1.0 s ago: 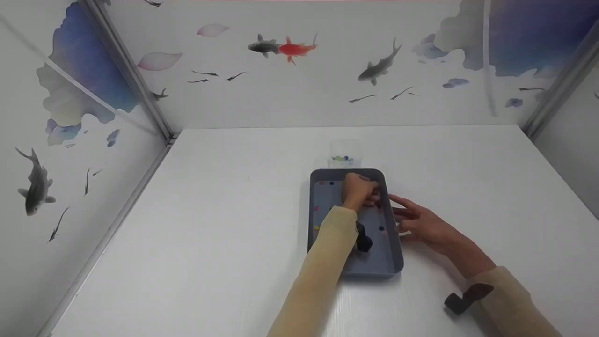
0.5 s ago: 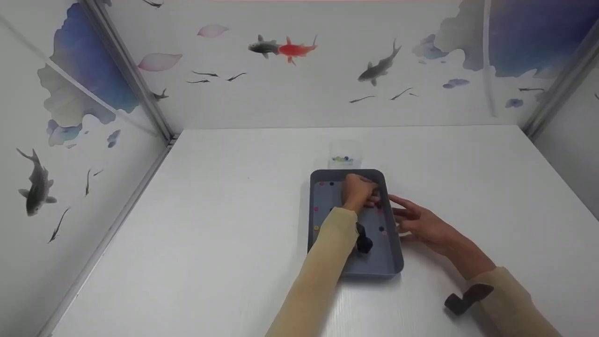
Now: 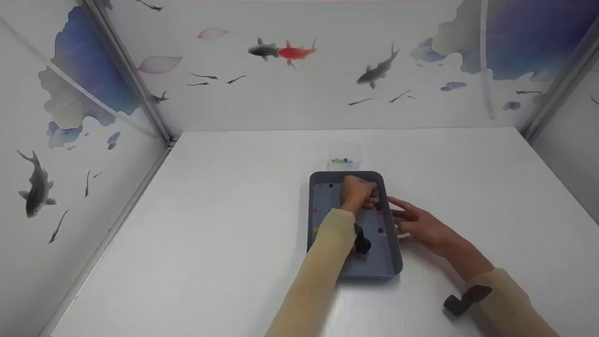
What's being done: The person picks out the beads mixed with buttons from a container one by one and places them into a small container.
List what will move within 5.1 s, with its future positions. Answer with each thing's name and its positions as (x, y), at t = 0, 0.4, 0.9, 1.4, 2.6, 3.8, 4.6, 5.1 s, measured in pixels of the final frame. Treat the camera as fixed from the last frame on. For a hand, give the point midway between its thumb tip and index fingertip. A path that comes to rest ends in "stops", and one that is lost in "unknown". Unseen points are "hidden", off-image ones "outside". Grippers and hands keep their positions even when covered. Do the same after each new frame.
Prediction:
small bead: hidden (375, 184) (368, 179) (354, 166) hidden hidden hidden hidden
left hand: (377, 189) (377, 189) (370, 182) (356, 168) (339, 155) (370, 189) (383, 197) (385, 201)

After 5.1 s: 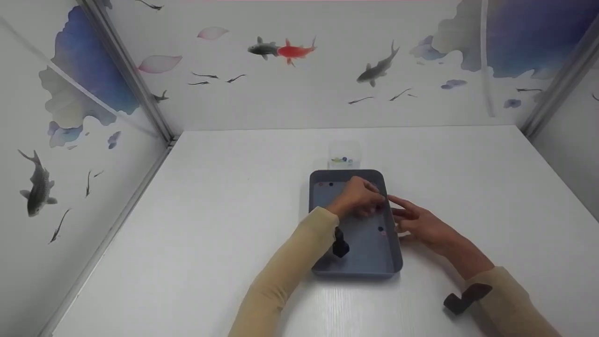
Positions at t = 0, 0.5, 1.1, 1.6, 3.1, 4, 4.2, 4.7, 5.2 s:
small dark bead: hidden hidden hidden hidden (360, 177) (345, 160) stops
left hand: (385, 200) (385, 203) (384, 208) (383, 206) (362, 177) (347, 159) stops

